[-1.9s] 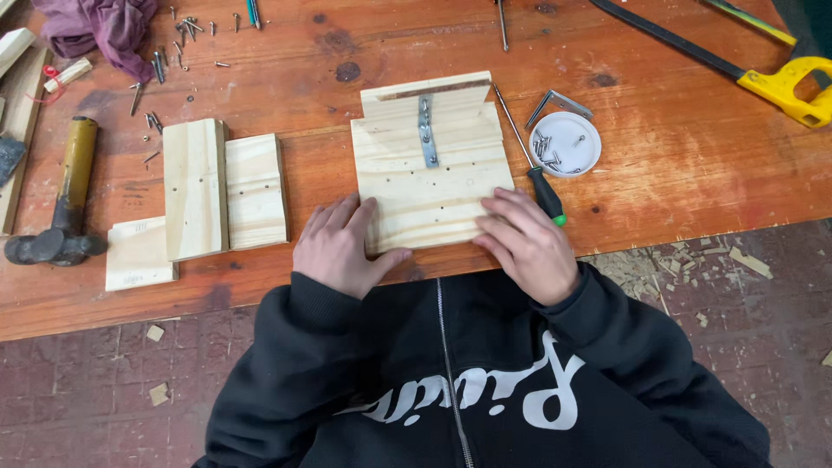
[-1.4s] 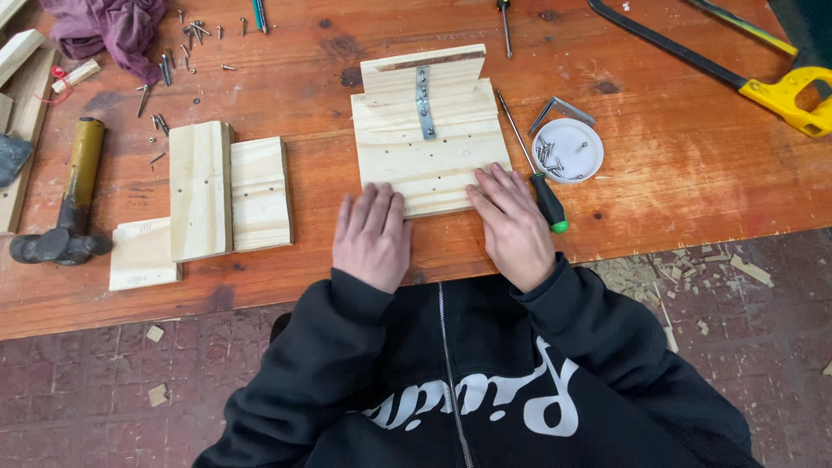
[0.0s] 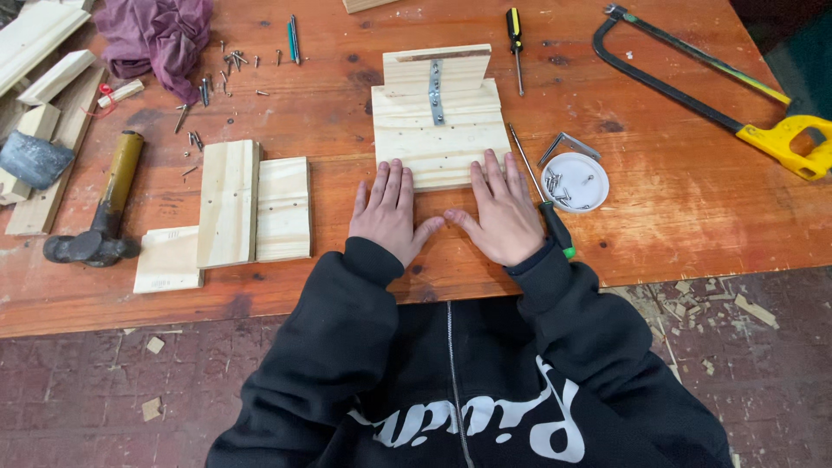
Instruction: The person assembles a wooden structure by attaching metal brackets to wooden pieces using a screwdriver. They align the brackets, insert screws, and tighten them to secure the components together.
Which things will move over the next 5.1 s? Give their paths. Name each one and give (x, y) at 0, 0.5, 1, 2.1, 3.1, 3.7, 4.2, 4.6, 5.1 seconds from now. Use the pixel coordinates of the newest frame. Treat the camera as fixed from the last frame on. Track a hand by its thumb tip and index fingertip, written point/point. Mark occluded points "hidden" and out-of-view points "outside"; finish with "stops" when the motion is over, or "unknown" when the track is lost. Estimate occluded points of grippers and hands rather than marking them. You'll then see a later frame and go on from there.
small pine board with two holes: (283, 209) (283, 209) (285, 207) (407, 224) (457, 229) (473, 229) stops
metal L-bracket: (572, 142) (572, 142) (572, 142) (572, 142) (572, 142) (570, 141) (568, 140) (570, 140) (593, 122)
left hand: (444, 220)/(407, 171) (369, 259)/(335, 220) (328, 270)/(300, 248) (382, 270)/(349, 220) (429, 257)/(425, 215) (445, 262)/(436, 222) stops
right hand: (445, 212)/(474, 167) (381, 263)/(378, 228) (301, 197)/(301, 152) (446, 209)/(448, 168) (490, 251)/(503, 222) (580, 139)/(587, 123) (570, 144)/(573, 136) (574, 140)/(576, 137) (609, 108)/(607, 113)

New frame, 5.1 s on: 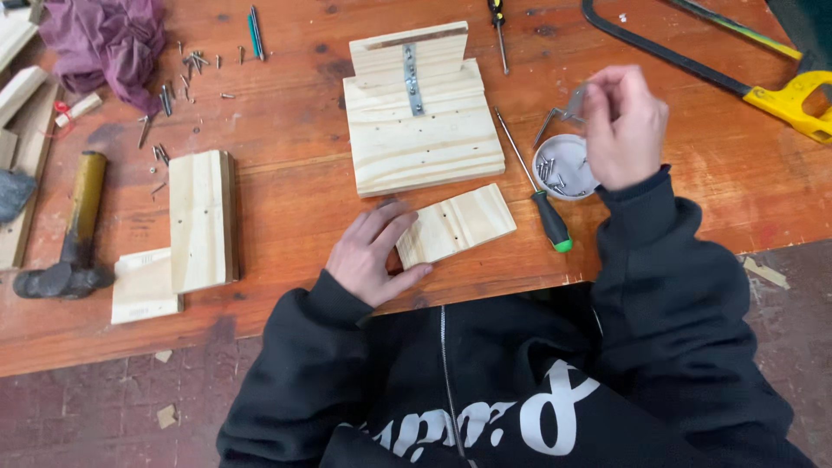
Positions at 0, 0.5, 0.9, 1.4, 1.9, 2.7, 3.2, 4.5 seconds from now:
small pine board with two holes: (455, 226) (439, 234) (440, 245) stops
metal L-bracket: (578, 100) (474, 211) (462, 226) (462, 233) (453, 228) (449, 237) stops
left hand: (431, 266)/(414, 217) (432, 281)/(418, 236) (424, 277)/(426, 255) (432, 298)/(415, 270) (417, 260)/(406, 217) (427, 265)/(407, 232) (414, 258)/(413, 243) (418, 263)/(416, 244)
right hand: (595, 84)/(593, 89) (487, 201)/(482, 202) (478, 237)/(474, 217) (471, 234)/(476, 228) (465, 224)/(461, 214) (458, 232)/(454, 221) (458, 245)/(455, 229) (463, 245)/(459, 234)

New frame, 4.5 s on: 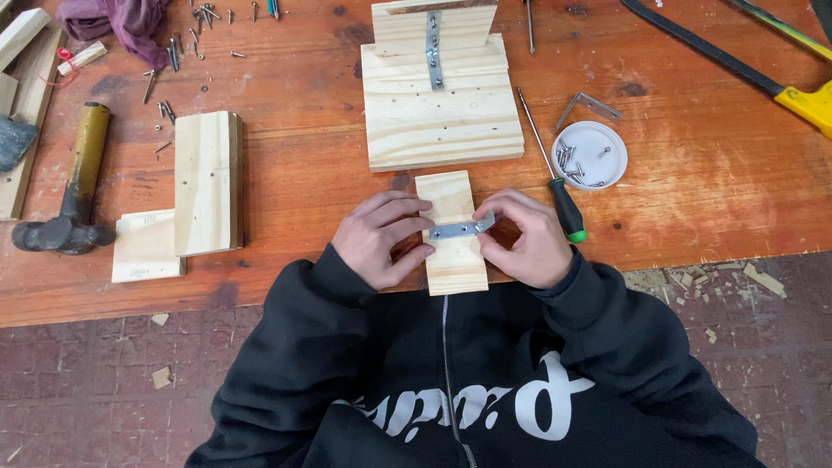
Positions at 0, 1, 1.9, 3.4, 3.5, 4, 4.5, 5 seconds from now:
small silver screw: hidden hidden hidden hidden hidden (551, 196) (465, 255) (463, 261)
left hand: (432, 246)/(431, 226) (437, 247)/(431, 226) (437, 248)/(431, 225) (439, 249)/(438, 225) (440, 250)/(437, 225) (444, 248)/(440, 221) (462, 261)/(463, 250) (460, 260)/(460, 257)
right hand: (479, 231)/(477, 219) (481, 230)/(476, 217) (480, 229)/(473, 216) (582, 174)/(575, 168) (584, 174)/(580, 164) (553, 198)/(561, 181) (472, 260)/(468, 251) (467, 261)/(467, 259)

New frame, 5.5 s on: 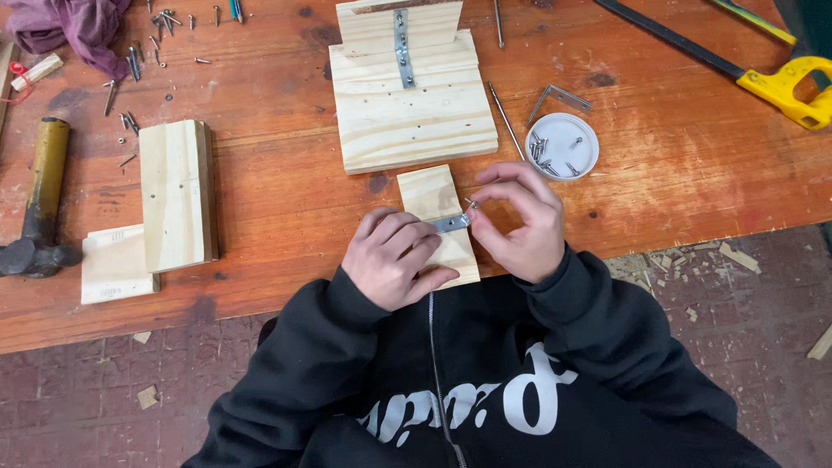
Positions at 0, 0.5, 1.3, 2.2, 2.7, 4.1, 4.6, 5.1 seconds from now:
small silver screw: (471, 203) (456, 211) (452, 219) stops
black and green screwdriver: (523, 156) (523, 156) (523, 156) (523, 156) (523, 156) (523, 156) (529, 177) (546, 167)
left hand: (459, 268)/(437, 242) (457, 268)/(438, 242) (455, 265)/(438, 242) (453, 262)/(437, 242) (452, 262)/(438, 242) (450, 261)/(435, 243) (444, 258)/(432, 244) (443, 258)/(433, 245)
right hand: (470, 205)/(476, 200) (451, 212)/(458, 210) (450, 218)/(442, 185) (454, 221)/(447, 177) (456, 220)/(445, 179) (511, 192)/(530, 156) (522, 202)/(535, 174) (556, 182)/(608, 151)

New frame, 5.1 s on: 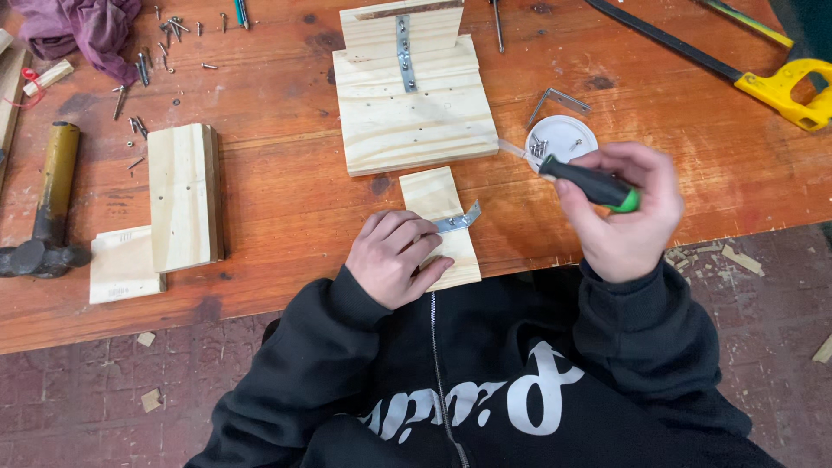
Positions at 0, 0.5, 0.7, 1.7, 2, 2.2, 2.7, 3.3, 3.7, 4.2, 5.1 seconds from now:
black and green screwdriver: (549, 165) (557, 166) (540, 165) (499, 165) (484, 185) (480, 176) (488, 179) (569, 133) (535, 157) (521, 176) (519, 176)
left hand: (447, 256)/(437, 244) (453, 257)/(439, 242) (453, 258)/(439, 242) (452, 257)/(438, 243) (452, 257)/(439, 241) (453, 258)/(440, 241) (453, 257)/(440, 240) (450, 256)/(438, 243) (447, 255)/(439, 242) (449, 256)/(439, 242) (432, 233)/(408, 215)
right hand: (558, 180)/(610, 148) (579, 155)/(670, 90) (562, 158)/(627, 73) (482, 177)/(550, 98) (503, 178)/(521, 124) (472, 172)/(506, 131) (466, 177)/(522, 126) (572, 146)/(606, 148) (533, 177)/(552, 173) (513, 208)/(534, 181) (468, 237)/(473, 198)

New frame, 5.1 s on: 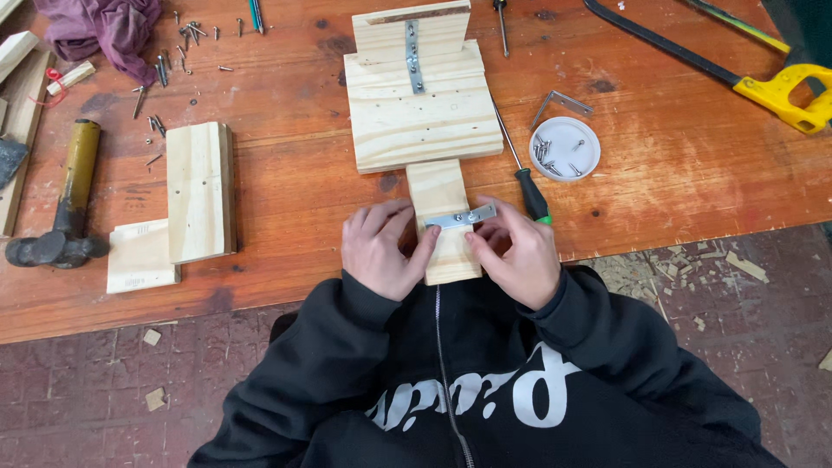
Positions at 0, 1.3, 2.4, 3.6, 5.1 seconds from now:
small pine board with two holes: (443, 221) (372, 165) (358, 161) (356, 166) (353, 169)
metal L-bracket: (463, 217) (398, 194) (384, 189) stops
small silver screw: (460, 217) (386, 187) (371, 183) stops
black and green screwdriver: (523, 174) (525, 174) (501, 236) (501, 230) (494, 245)
left hand: (438, 229)/(414, 211) (374, 190)/(348, 167) (361, 186)/(336, 168) stops
right hand: (472, 233)/(478, 196) (519, 196)/(527, 165) (503, 240)/(500, 226) (503, 233)/(509, 226) (494, 257)/(478, 234)

